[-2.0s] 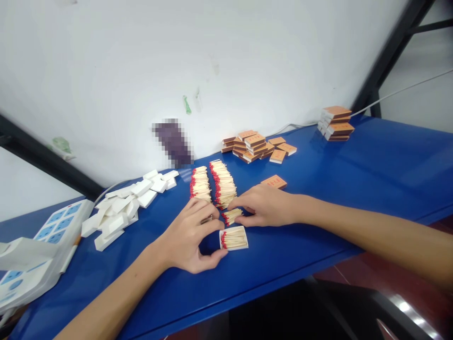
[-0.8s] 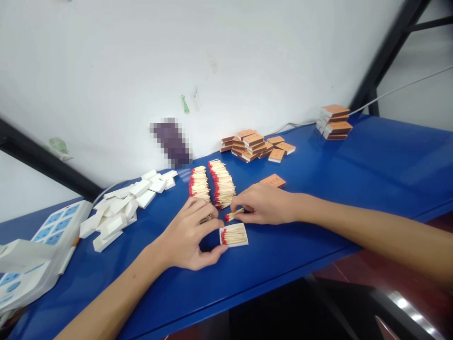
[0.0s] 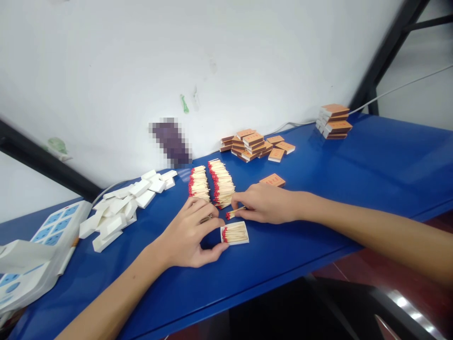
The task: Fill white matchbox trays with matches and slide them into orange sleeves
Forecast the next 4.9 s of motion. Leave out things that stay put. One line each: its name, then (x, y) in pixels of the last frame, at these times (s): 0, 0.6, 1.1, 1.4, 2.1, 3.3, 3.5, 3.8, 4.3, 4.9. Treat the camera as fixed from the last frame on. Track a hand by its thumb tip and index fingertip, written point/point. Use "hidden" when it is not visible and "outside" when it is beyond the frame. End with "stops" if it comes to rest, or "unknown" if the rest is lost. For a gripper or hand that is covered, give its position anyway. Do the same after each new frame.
small bunch of red-tipped matches: (235, 212) (234, 212) (236, 212) (237, 211) (238, 226) (237, 217) (238, 217) (239, 214) (240, 218) (241, 217)
left hand: (225, 240)/(226, 228) (225, 238)/(226, 226) (225, 238)/(226, 225) (225, 238)/(226, 225) (235, 244)/(227, 229) (229, 243)/(231, 234) (229, 243)/(228, 235) (228, 244)/(233, 227) (229, 244)/(236, 231) (222, 247)/(216, 246)
right hand: (238, 214)/(239, 213) (238, 211)/(240, 213) (243, 212)/(244, 213) (241, 214)/(243, 213) (241, 232)/(243, 233) (247, 218)/(247, 218) (247, 218)/(248, 218) (246, 219)/(243, 213) (248, 219)/(247, 219) (249, 220)/(249, 219)

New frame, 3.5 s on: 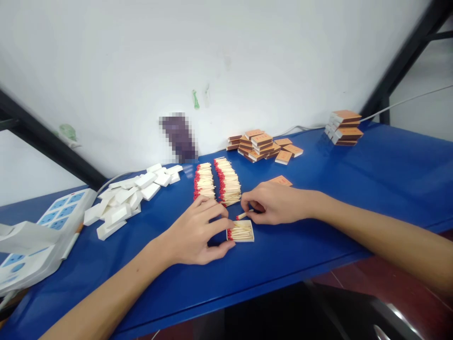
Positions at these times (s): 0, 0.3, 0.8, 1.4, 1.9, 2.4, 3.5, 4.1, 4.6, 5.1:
small bunch of red-tipped matches: (243, 215) (244, 213) (245, 217) (246, 216) (247, 215) (243, 212) (244, 208) (236, 222) hidden hidden
left hand: (233, 240)/(232, 232) (232, 242)/(238, 225) (233, 241)/(240, 229) (226, 243)/(221, 242) (228, 241)/(217, 243) (229, 241)/(216, 242) (229, 238)/(217, 240) (231, 234)/(223, 233) (231, 235)/(228, 230) (231, 236)/(228, 232)
right hand: (252, 217)/(253, 217) (251, 218)/(248, 212) (253, 219)/(252, 218) (254, 219)/(254, 219) (252, 218)/(255, 218) (251, 213)/(253, 213) (252, 208)/(253, 209) (245, 229)/(243, 230) (246, 208)/(245, 209) (249, 203)/(251, 205)

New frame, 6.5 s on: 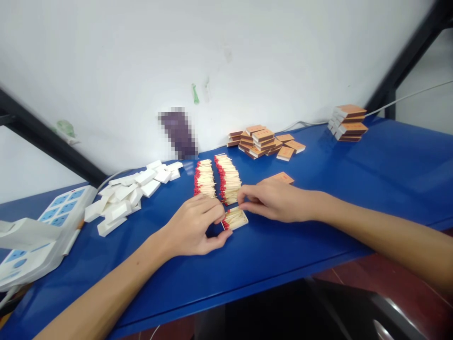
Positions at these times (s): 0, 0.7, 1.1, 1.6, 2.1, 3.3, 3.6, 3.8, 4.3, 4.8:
white matchbox tray with matches: (234, 220) (236, 220) (241, 231) stops
left hand: (229, 229)/(217, 229) (230, 231)/(230, 224) (234, 238)/(237, 228) (219, 212)/(226, 205) stops

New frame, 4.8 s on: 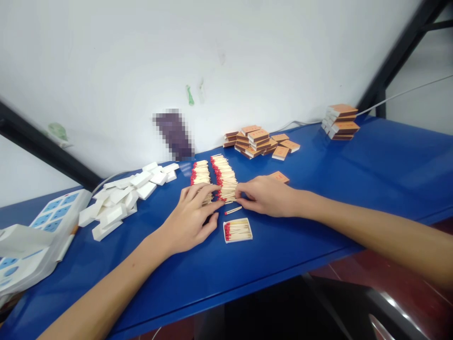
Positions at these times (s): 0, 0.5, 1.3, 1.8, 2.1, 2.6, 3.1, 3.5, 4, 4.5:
right hand: (240, 200)/(242, 202) (244, 205)/(245, 206) (243, 211)/(245, 213) (243, 204)/(245, 207) (244, 202)/(247, 205) (242, 199)/(244, 203) (242, 203)/(244, 208) (240, 203)/(242, 208) (248, 201)/(248, 205) (251, 208)/(252, 209)

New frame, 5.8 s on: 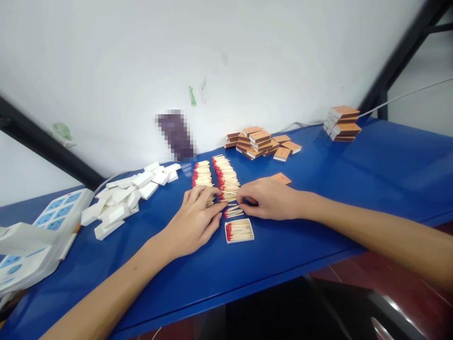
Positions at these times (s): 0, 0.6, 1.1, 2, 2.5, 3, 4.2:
right hand: (245, 206)/(248, 209) (244, 208)/(238, 212) (243, 206)/(235, 208) (244, 206)/(234, 212) (243, 205)/(231, 206) (243, 205)/(231, 208) (243, 207)/(237, 211)

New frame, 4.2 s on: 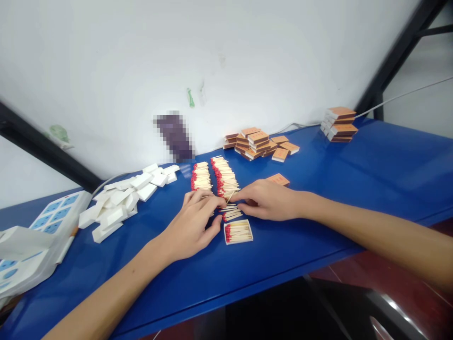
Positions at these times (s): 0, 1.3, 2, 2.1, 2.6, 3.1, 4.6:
white matchbox tray with matches: (239, 231) (239, 231) (237, 240) (238, 244) stops
left hand: (219, 215)/(226, 211) (220, 217)/(227, 215) (231, 243)/(235, 225) (233, 254)/(233, 232) (221, 219)/(217, 224) (221, 221)/(211, 235) (226, 221)/(222, 220)
right hand: (241, 208)/(236, 212) (243, 210)/(226, 208) (238, 227)/(236, 214) (238, 229)/(235, 215) (236, 227)/(236, 215) (235, 224)/(235, 218) (236, 221)/(233, 216)

